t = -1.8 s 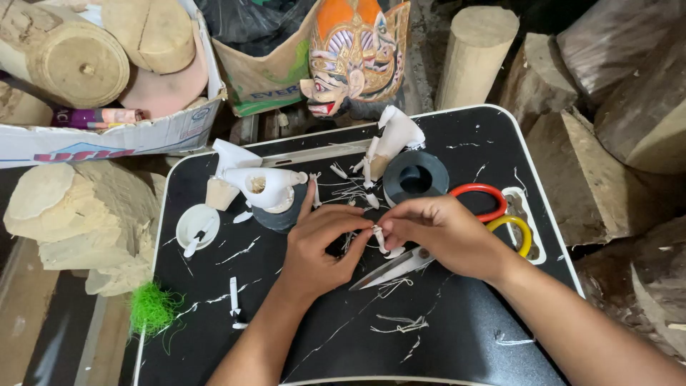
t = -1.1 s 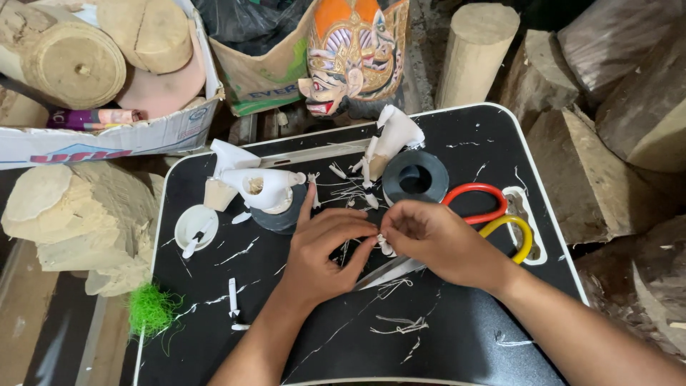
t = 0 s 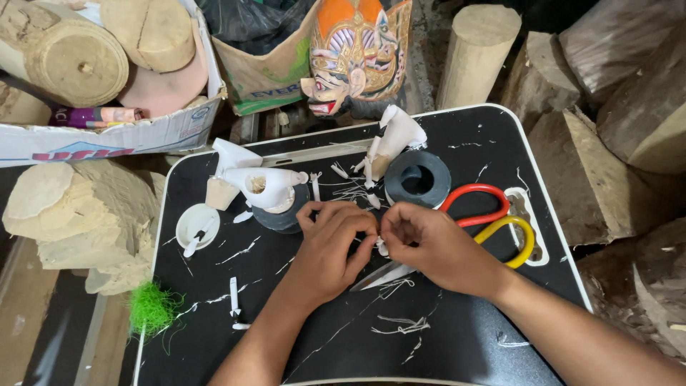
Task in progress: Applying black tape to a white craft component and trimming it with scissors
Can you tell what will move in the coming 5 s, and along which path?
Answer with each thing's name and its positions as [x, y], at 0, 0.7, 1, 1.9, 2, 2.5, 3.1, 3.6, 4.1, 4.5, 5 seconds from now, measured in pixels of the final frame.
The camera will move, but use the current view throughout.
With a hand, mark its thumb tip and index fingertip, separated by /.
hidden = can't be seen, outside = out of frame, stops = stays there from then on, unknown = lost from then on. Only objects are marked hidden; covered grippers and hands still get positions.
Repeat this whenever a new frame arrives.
white jointed puppet arm pair: [382, 246] [381, 242] [380, 241] [379, 232] [385, 224] [471, 134] [466, 168] [471, 166] stops
left hand: [374, 235]/[377, 236] [373, 233]/[375, 238] [373, 233]/[375, 237] [367, 235]/[371, 226] [364, 235]/[366, 219] [362, 226]/[365, 205] [338, 221]/[354, 221] [363, 245]/[385, 237] [386, 249]/[399, 241] stops
right hand: [385, 243]/[383, 238] [381, 241]/[383, 238] [382, 248]/[386, 240] [385, 242]/[383, 230] [393, 232]/[387, 220] [476, 145]/[485, 132] [453, 177]/[456, 159] [399, 215]/[404, 204] [402, 220]/[405, 191] [403, 218]/[400, 191] [401, 219]/[399, 195]

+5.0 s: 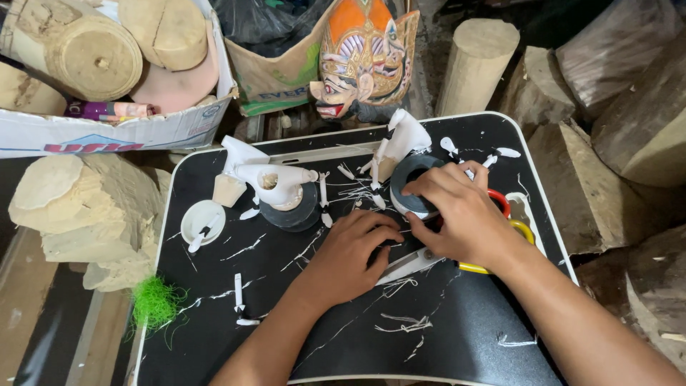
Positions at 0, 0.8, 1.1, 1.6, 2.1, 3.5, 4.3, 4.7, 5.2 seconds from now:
white puppet arm with black joint: [239, 299] [239, 299] [239, 299] [239, 300] [240, 300] hidden [362, 253] [346, 271] [335, 274]
white puppet arm with black joint: [204, 233] [204, 233] [204, 233] [204, 233] [204, 233] [197, 224] [387, 241] [386, 241] [403, 226]
left hand: [388, 247]/[402, 238] [389, 248]/[403, 239] [389, 250]/[402, 243] [297, 303]/[295, 285] [248, 291]/[222, 263] [203, 229]/[184, 237] [375, 258]/[371, 256] [369, 240]/[379, 234] [335, 249]/[363, 226]
right hand: [407, 217]/[406, 194] [409, 217]/[407, 195] [406, 215]/[407, 196] [404, 217]/[403, 199] [406, 214]/[405, 199] [406, 215]/[404, 199] [409, 241]/[393, 216] [394, 241]/[393, 235] [404, 227]/[413, 225]

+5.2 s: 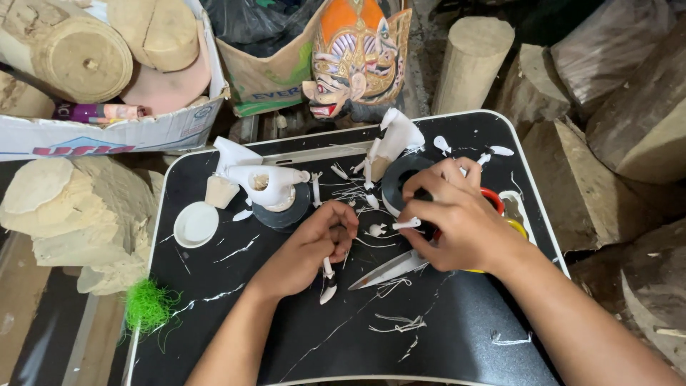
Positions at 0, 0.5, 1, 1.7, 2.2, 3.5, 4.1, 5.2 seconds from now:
white puppet arm with black joint: [328, 276] [340, 269] [356, 257] [362, 226] [337, 215] [335, 249] [325, 236] [317, 238]
thin white thread: hidden hidden hidden hidden hidden [386, 206] [396, 188] [380, 210]
left hand: [328, 250]/[356, 227] [335, 254]/[355, 232] [353, 236]/[350, 225] [358, 226]/[368, 204] [336, 216]/[344, 194] [374, 236]/[376, 206] [354, 214]/[365, 196] [346, 214]/[363, 208]
right hand: [397, 227]/[405, 225] [388, 250]/[395, 226] [363, 271]/[373, 260] [373, 240]/[382, 233] [362, 269]/[377, 261] [395, 206]/[387, 201] [405, 193]/[400, 182] [390, 238]/[388, 209]

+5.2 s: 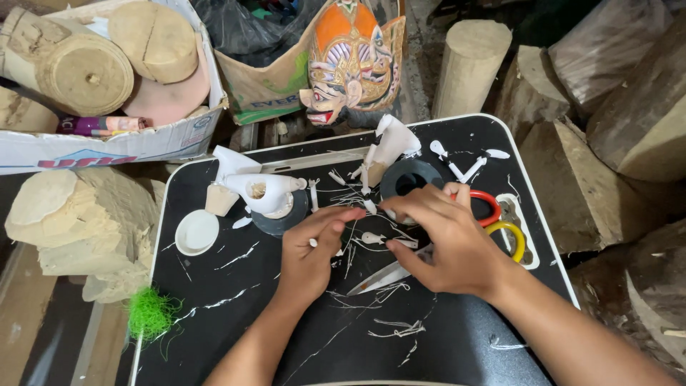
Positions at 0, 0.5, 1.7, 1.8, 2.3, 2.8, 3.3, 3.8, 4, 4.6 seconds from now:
white puppet arm with black joint: [314, 243] [325, 247] [329, 246] [331, 246] [335, 247] [334, 247] [327, 243] stops
thin white thread: [375, 214] [362, 239] [369, 224] [368, 224] [380, 219] [382, 216] [372, 227] [373, 227] [374, 227] [370, 232]
left hand: [342, 219]/[359, 213] [357, 228]/[370, 212] [358, 224]/[367, 203] [359, 225]/[368, 204] [366, 230]/[376, 210] [366, 236]/[362, 198] [371, 232]/[371, 219] stops
right hand: [386, 242]/[384, 213] [371, 244]/[365, 242] [386, 233]/[375, 216] [385, 234]/[372, 221] [392, 225]/[383, 218] [396, 214]/[388, 208] [381, 230]/[376, 226] [379, 229]/[371, 225] [380, 229]/[374, 227] [375, 237]/[371, 238]

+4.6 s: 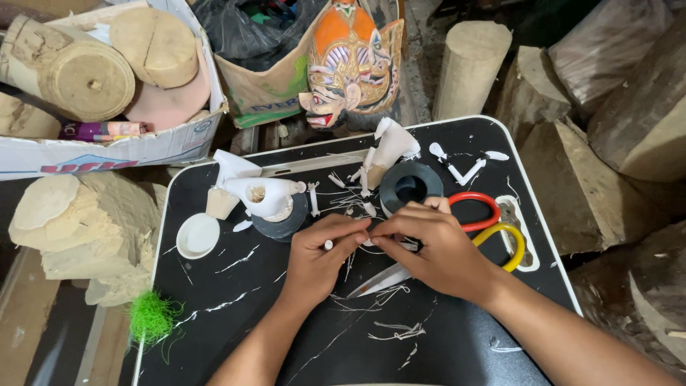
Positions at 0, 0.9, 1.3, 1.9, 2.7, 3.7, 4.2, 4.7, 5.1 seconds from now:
white puppet arm with black joint: [328, 244] [325, 243] [330, 243] [332, 242] [335, 251] [340, 255] [343, 255] [344, 256] [354, 245]
left hand: [367, 234]/[371, 218] [366, 228]/[368, 224] [371, 237]/[374, 229] [372, 236]/[373, 226] [371, 241]/[375, 238] [382, 246]/[384, 245] [384, 251]/[386, 248] [385, 255]/[387, 252] [360, 252]/[367, 223]
right hand: [373, 239]/[370, 240] [374, 244]/[370, 234] [375, 243]/[374, 236] [378, 238]/[377, 237] [372, 240]/[368, 235] [372, 239]/[368, 239] [374, 238]/[369, 236] [375, 238]/[370, 236] [384, 227]/[378, 221]

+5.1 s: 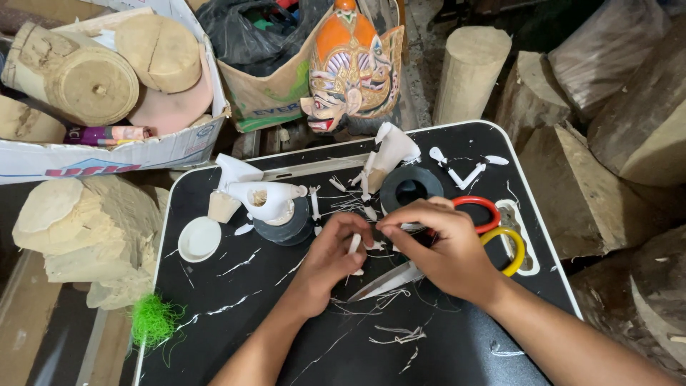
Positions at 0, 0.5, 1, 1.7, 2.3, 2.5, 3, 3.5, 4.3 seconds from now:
white puppet arm with black joint: [355, 248] [361, 234] [348, 242] [346, 242] [360, 236] [369, 249] [378, 258] [378, 258] [370, 244]
thin white thread: [376, 226] [380, 223] [376, 238] [372, 235] [382, 235] [384, 238] [384, 241] [383, 242] [379, 229]
left hand: [361, 255]/[368, 226] [354, 235]/[368, 226] [375, 241]/[371, 236] [367, 234]/[372, 234] [361, 241]/[368, 230] [374, 245]/[376, 227] [386, 260]/[384, 236] [386, 259]/[384, 236] [379, 247]/[375, 229]
right hand: [385, 230]/[379, 224] [387, 231]/[383, 226] [379, 241]/[377, 240] [378, 239]/[377, 239] [381, 234]/[388, 239] [387, 233]/[391, 240] [384, 233]/[389, 243] [383, 236]/[387, 244] [385, 240]/[380, 221]

